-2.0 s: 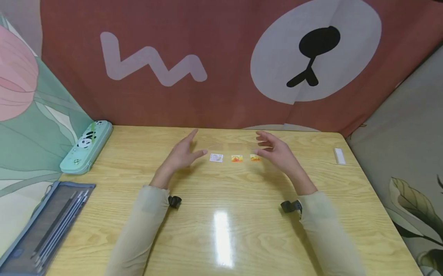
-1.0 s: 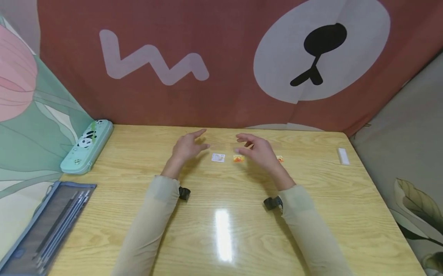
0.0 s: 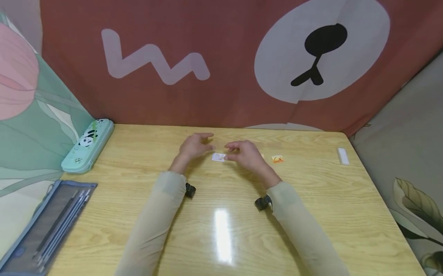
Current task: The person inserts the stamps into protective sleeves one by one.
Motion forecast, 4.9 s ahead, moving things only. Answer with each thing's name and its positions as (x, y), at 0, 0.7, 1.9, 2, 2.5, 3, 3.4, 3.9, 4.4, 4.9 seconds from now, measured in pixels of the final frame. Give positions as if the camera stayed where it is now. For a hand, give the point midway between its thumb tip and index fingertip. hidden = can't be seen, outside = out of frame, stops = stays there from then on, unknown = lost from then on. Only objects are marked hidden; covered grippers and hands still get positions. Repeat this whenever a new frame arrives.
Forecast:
white postage stamp: (219, 157) (218, 158) (218, 158) (219, 157) (219, 157) (219, 158) (219, 158) (218, 164) (225, 156) (242, 152)
left hand: (216, 140) (216, 144) (217, 145) (217, 145) (217, 146) (217, 147) (217, 144) (217, 147) (216, 146) (222, 147)
right hand: (226, 152) (225, 155) (223, 157) (224, 157) (224, 157) (225, 158) (224, 158) (226, 161) (232, 155) (248, 149)

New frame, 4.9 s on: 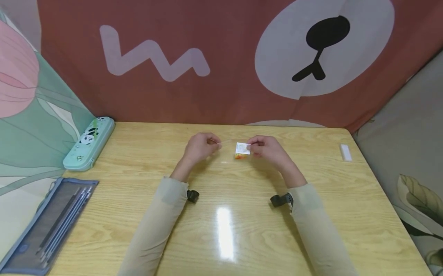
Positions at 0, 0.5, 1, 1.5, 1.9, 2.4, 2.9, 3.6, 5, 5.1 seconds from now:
white postage stamp: (243, 149) (250, 147) (251, 147) (251, 145) (251, 145) (250, 145) (250, 147) (251, 147) (249, 145) (247, 145)
clear plastic stamp sleeve: (223, 143) (224, 143) (230, 140) (234, 143) (236, 146) (236, 145) (237, 147) (237, 147) (234, 146) (234, 146)
left hand: (222, 144) (227, 144) (230, 140) (234, 142) (235, 145) stops
right hand: (249, 146) (257, 145) (257, 144) stops

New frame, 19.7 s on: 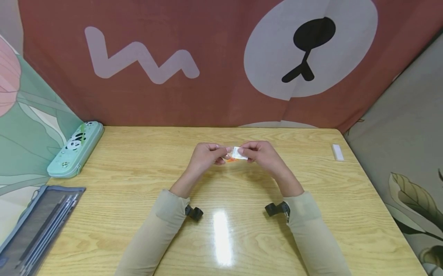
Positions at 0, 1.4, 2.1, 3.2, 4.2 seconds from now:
white postage stamp: (239, 153) (240, 154) (240, 155) (238, 143) (241, 145)

